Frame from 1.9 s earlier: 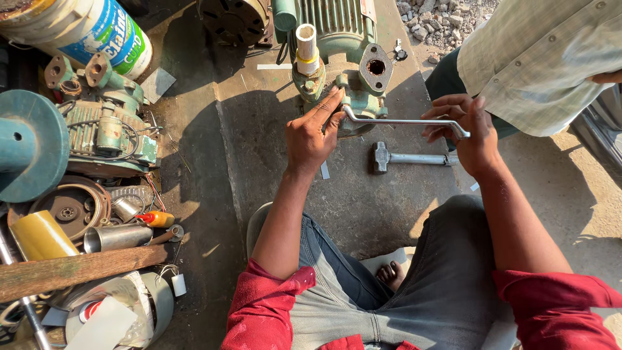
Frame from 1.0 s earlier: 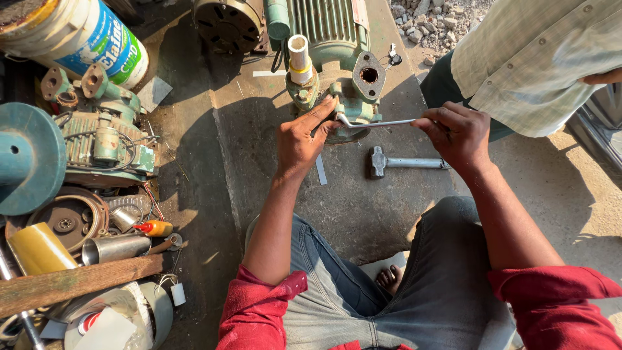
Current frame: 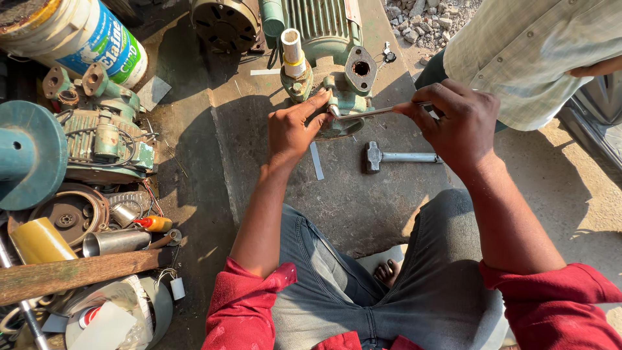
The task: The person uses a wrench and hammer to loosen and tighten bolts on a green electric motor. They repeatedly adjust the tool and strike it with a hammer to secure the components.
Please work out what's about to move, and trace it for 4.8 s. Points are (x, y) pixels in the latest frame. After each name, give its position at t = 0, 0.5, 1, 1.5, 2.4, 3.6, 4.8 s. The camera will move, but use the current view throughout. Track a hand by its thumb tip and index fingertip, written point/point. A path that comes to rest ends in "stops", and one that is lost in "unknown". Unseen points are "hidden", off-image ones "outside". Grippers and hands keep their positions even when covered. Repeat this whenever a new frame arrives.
silver offset ring wrench: (387, 110) (389, 80) (323, 81) (290, 75) (284, 75) (266, 101) (267, 108)
small sledge hammer with metal handle: (399, 157) (399, 157) (397, 155) (393, 147) (399, 133) (392, 126) (402, 134)
left hand: (330, 117)/(331, 88) (363, 109)/(363, 100) (343, 105)/(336, 93) (329, 102)/(322, 94) (326, 101)/(318, 96) (307, 105)/(300, 104) (306, 107)/(298, 106)
right hand: (398, 107)/(420, 102) (456, 103)/(442, 82) (381, 163)/(377, 148) (371, 159)/(367, 139) (364, 144)/(363, 117) (377, 132)/(359, 119) (379, 138)/(366, 117)

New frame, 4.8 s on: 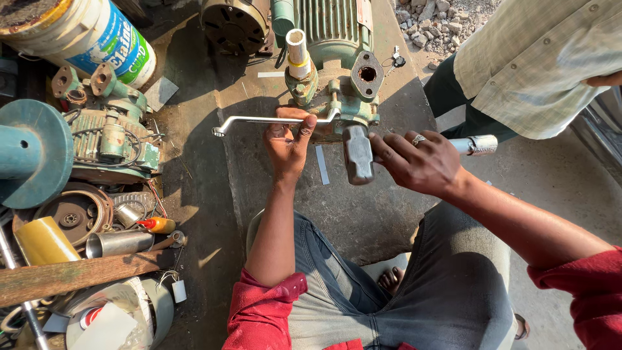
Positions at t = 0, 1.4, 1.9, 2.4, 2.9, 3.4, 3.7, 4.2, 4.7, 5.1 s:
silver offset ring wrench: (275, 120) (279, 122) (318, 151) (396, 111) (300, 147) (397, 123) (292, 143) (387, 134) (361, 110) (313, 104)
small sledge hammer with metal handle: (410, 151) (391, 167) stops
long metal bolt: (334, 100) (334, 100) (336, 125) (334, 102) (332, 115) (333, 110) (333, 109) (332, 111) (331, 103) (332, 104)
left hand: (314, 119)/(306, 118) (292, 121)/(259, 135) (315, 146)/(310, 155) (411, 98)/(437, 104) (250, 164)/(260, 146) (308, 129)/(313, 117) (200, 161)/(203, 147) (338, 129)/(330, 124) (330, 126)/(327, 122) (334, 134)/(324, 124)
right hand: (386, 153)/(374, 132) (265, 48)/(295, 67) (269, 48)/(290, 66) (567, 13)/(562, 12) (286, 149)/(274, 150) (425, 121)/(435, 116) (254, 163)/(255, 147) (363, 150)/(368, 131) (347, 90)/(356, 100) (301, 89)/(312, 94)

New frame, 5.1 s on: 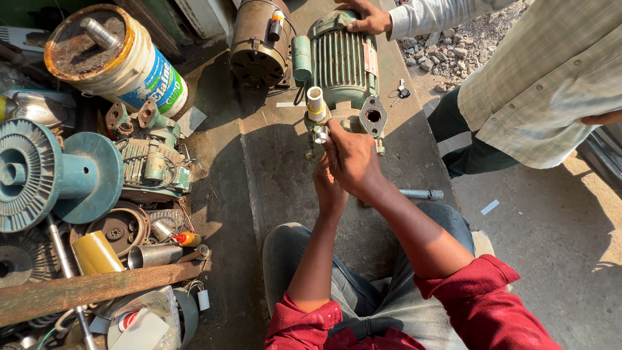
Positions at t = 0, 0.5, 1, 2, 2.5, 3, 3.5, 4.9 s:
silver offset ring wrench: (330, 142) (298, 162) (373, 172) (380, 148) (393, 164) (372, 145) (314, 149) (386, 166)
left hand: (347, 163)/(339, 154) (344, 164)/(344, 159) (345, 202)/(336, 193) (342, 158)/(356, 155) (263, 191)/(268, 181) (348, 161)/(342, 153) (339, 165)/(323, 152) (337, 92)/(329, 98)
right hand: (323, 137)/(332, 141) (283, 172)/(292, 165) (354, 197)/(367, 198) (391, 155)/(403, 134) (360, 180)/(386, 171) (365, 139)/(360, 151) (296, 150)/(307, 156) (379, 170)/(403, 174)

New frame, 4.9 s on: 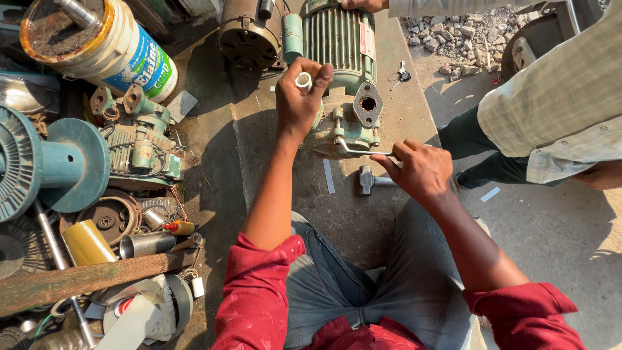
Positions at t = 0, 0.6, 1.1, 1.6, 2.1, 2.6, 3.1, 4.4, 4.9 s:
silver offset ring wrench: (381, 154) (283, 151) (377, 159) (298, 142) (352, 165) (347, 164) (385, 152) (383, 156) (392, 160)
left hand: (328, 74)/(321, 81) (268, 89)/(316, 79) (293, 86)/(315, 91) (272, 82)/(313, 85) (329, 141)/(316, 141) (337, 146)/(334, 139) (330, 144)/(332, 141) (333, 164)/(336, 157) (337, 151)/(332, 147)
right hand: (374, 158)/(399, 162) (321, 175)/(315, 138) (365, 176)/(369, 157) (281, 145)/(284, 123) (332, 197)/(341, 193) (340, 170)/(347, 163) (386, 156)/(399, 154) (354, 163)/(378, 148) (359, 169)/(374, 156)

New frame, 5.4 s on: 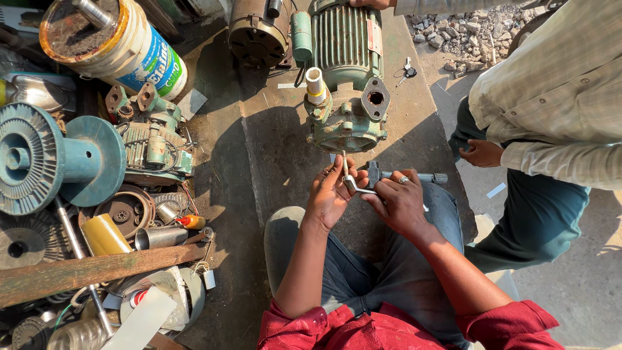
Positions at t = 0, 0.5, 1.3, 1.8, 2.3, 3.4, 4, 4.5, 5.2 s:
silver offset ring wrench: (385, 194) (358, 189) (335, 186) (332, 187) (354, 196) (347, 192) (337, 216) (341, 219) (314, 214)
small sledge hammer with metal handle: (399, 176) (399, 176) (399, 176) (399, 176) (399, 176) (399, 176) (400, 180) (392, 174) (427, 201)
long metal bolt: (345, 167) (319, 169) (310, 175) (298, 174) (315, 171) (332, 159) (328, 177) (331, 179) (326, 173)
left hand: (335, 158)/(350, 163) (311, 161)/(324, 162) (266, 166)/(264, 163) (292, 161)/(308, 167) (314, 161)/(323, 170) (330, 166)/(348, 158) (335, 185)/(351, 191) (340, 189)/(353, 196) (333, 195)/(322, 206)
right hand: (361, 197)/(382, 197) (357, 193)/(367, 191) (337, 190)/(330, 181) (330, 190)/(339, 187) (353, 198)/(361, 199) (352, 195)/(352, 207) (373, 200)/(371, 183) (382, 182)/(373, 170) (410, 199)/(419, 182)

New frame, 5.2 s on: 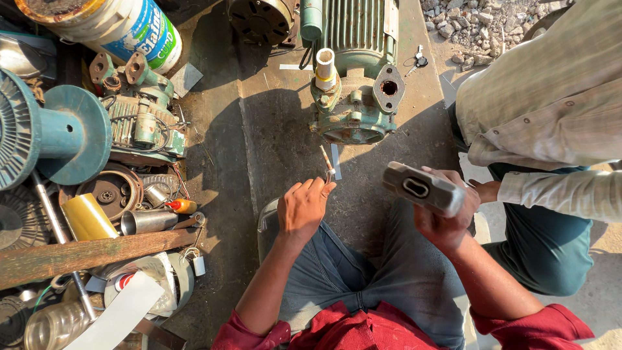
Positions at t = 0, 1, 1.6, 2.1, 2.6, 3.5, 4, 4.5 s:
silver offset ring wrench: (311, 202) (331, 218) (326, 217) (327, 220) (331, 224) (322, 224) (306, 198) (307, 204)
small sledge hammer with metal handle: (432, 194) (402, 192) (383, 176) (378, 180) stops
long metal bolt: (327, 159) (346, 164) (341, 168) (343, 170) (347, 177) (340, 179) (344, 185) (346, 186)
left hand: (333, 184)/(320, 194) (344, 188)/(352, 204) (334, 183)/(336, 210) (326, 176)/(322, 204) (336, 182)/(329, 211) (323, 188)/(328, 207) (339, 187)/(341, 176) (336, 189)/(339, 179)
right hand: (414, 192)/(425, 175) (391, 193)/(400, 168) (362, 178)/(353, 171) (364, 184)/(355, 180) (350, 182)/(348, 170) (347, 183)/(351, 176) (349, 190)/(349, 205) (345, 193)/(351, 198)

